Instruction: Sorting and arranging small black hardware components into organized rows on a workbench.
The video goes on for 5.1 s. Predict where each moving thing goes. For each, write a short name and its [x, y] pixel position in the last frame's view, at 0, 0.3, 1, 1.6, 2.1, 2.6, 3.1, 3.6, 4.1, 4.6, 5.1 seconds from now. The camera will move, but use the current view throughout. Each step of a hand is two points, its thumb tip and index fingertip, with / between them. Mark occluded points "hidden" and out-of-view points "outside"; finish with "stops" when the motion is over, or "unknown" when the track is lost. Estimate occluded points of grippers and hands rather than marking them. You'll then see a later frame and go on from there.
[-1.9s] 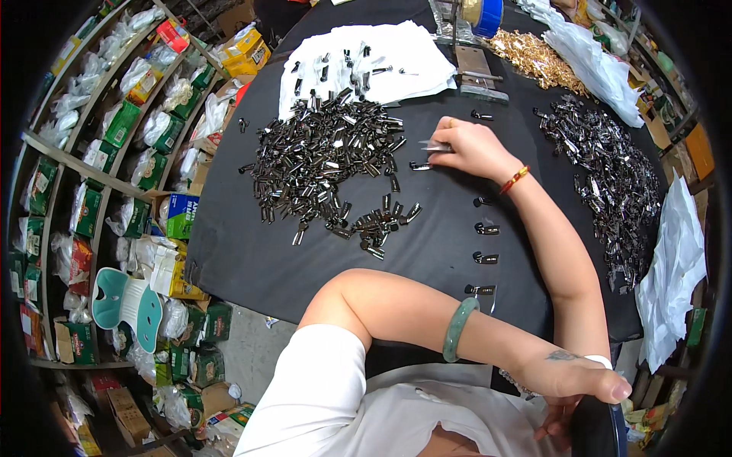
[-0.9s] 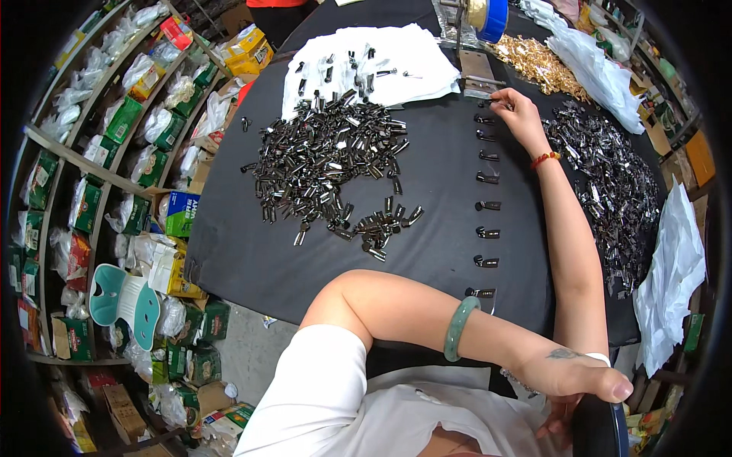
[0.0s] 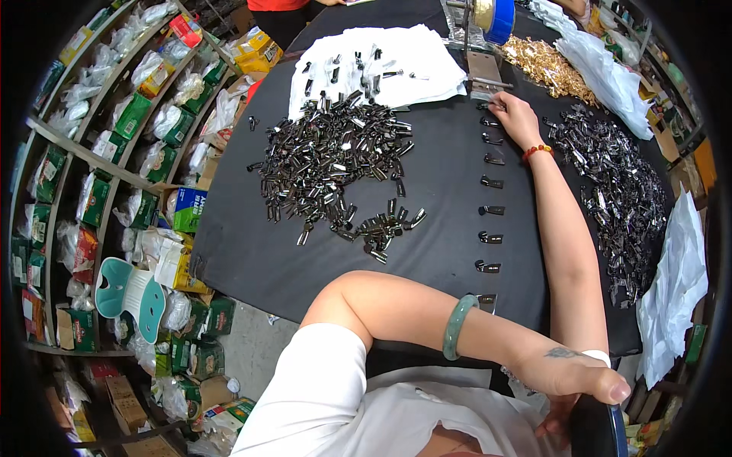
left hand: [623, 393]/[579, 449] [610, 409]/[586, 449] [620, 403]/[578, 449] unknown

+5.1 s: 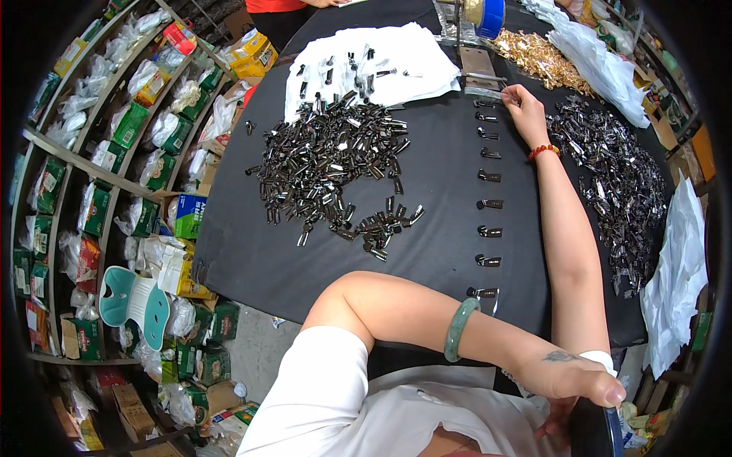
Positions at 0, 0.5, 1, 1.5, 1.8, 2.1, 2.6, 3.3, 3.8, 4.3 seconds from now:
small metal thread snips: hidden hidden hidden hidden hidden hidden hidden [513, 320] [503, 324] [493, 324]
left hand: [619, 394]/[577, 448] [607, 407]/[580, 443] [610, 408]/[583, 447] [609, 409]/[583, 448] [609, 409]/[582, 447] [611, 414]/[581, 452] outside outside outside outside
right hand: [505, 97]/[507, 96] [503, 97]/[505, 93] [504, 97]/[507, 95] [507, 97]/[510, 95] [507, 96]/[510, 94] [510, 96]/[511, 92] [517, 210]/[513, 206] [516, 323]/[523, 319] [510, 320]/[531, 317] [503, 320]/[523, 316]

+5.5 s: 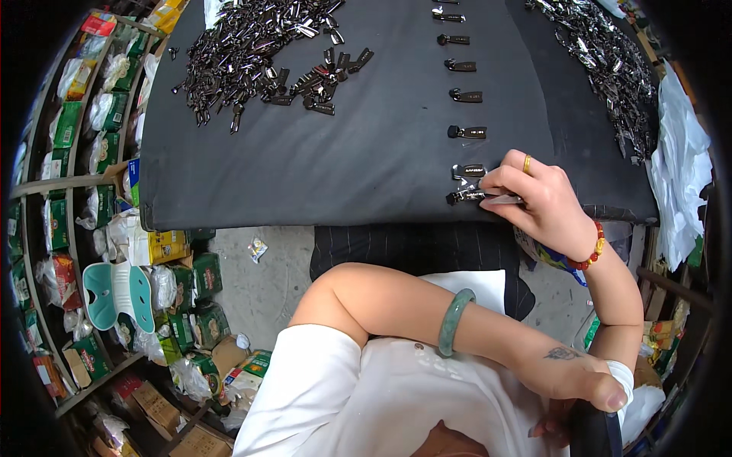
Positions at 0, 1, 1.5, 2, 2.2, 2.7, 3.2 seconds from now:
small metal thread snips: [501, 199] [503, 188] [500, 183] [487, 180] [495, 183] [499, 198] [505, 184]
right hand: [495, 201]/[501, 191] [502, 192]/[509, 186] [510, 173]/[535, 175] [501, 171]/[525, 173] [510, 175]/[533, 177] [498, 204]/[502, 195] [513, 180]/[530, 182]

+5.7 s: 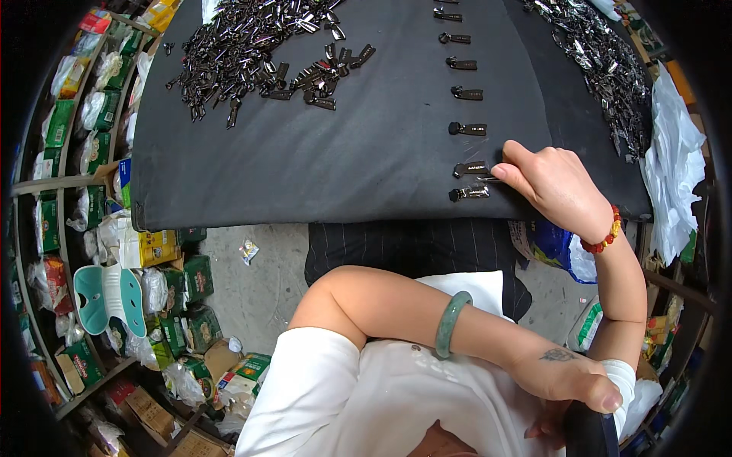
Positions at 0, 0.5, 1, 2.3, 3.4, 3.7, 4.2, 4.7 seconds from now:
small metal thread snips: [488, 178] [473, 178] [472, 181] [460, 175] [485, 198] [485, 199] [482, 221] [486, 210]
left hand: [607, 414]/[578, 448] [607, 416]/[578, 450] [605, 417]/[575, 451] [599, 426]/outside [596, 431]/outside [593, 430]/outside unknown
right hand: [499, 168]/[524, 171] [487, 170]/[514, 171] [487, 171]/[512, 170] [474, 171]/[500, 166] [494, 192]/[490, 187] [493, 193]/[490, 188] [495, 196]/[488, 196] [489, 195]/[485, 191]

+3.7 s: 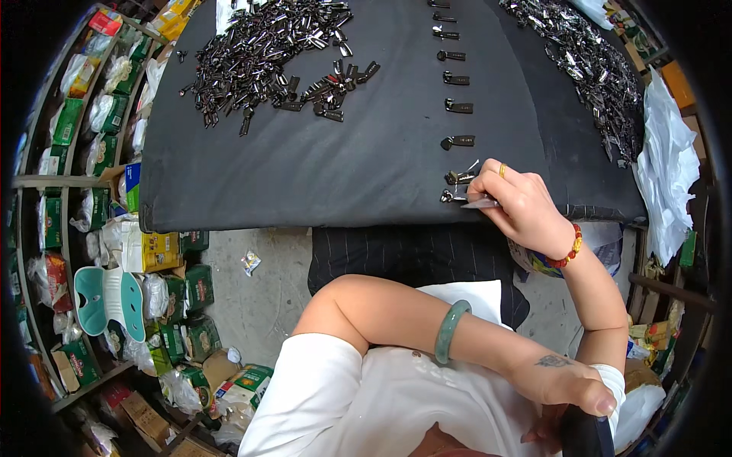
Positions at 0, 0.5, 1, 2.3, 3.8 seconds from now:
small metal thread snips: [480, 205] [478, 226] [482, 215] [484, 162] [463, 143]
black zipper slider: [455, 197] [457, 206] [455, 207] [526, 121] [526, 121]
black zipper slider: [460, 178] [460, 178] [460, 178] [452, 155] [461, 166]
right hand: [488, 199]/[485, 194] [491, 203]/[484, 202] [485, 201]/[480, 197] [483, 162]/[477, 156] [474, 138]/[497, 137]

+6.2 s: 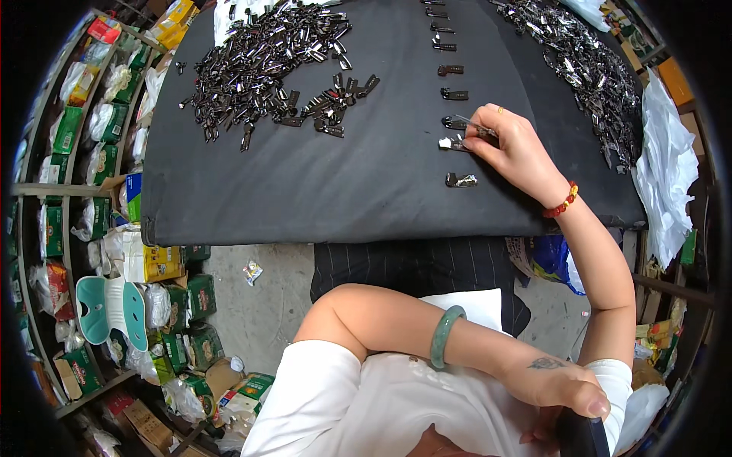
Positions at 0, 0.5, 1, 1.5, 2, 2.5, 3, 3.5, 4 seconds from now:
small metal thread snips: [480, 128] [485, 131] [477, 129] [459, 124] [470, 119] [482, 114] [475, 129] [468, 133] [473, 119]
black zipper slider: [454, 144] [457, 139] [457, 139] [457, 139] [457, 139] [457, 139] [440, 136] [443, 133] [450, 153]
right hand: [479, 142]/[475, 138] [488, 127]/[498, 137] [482, 120]/[505, 125] [468, 118]/[492, 120] [449, 117]/[477, 116] [475, 130]/[495, 130] [468, 138]/[469, 134] [466, 141]/[469, 137] [471, 124]/[474, 117]

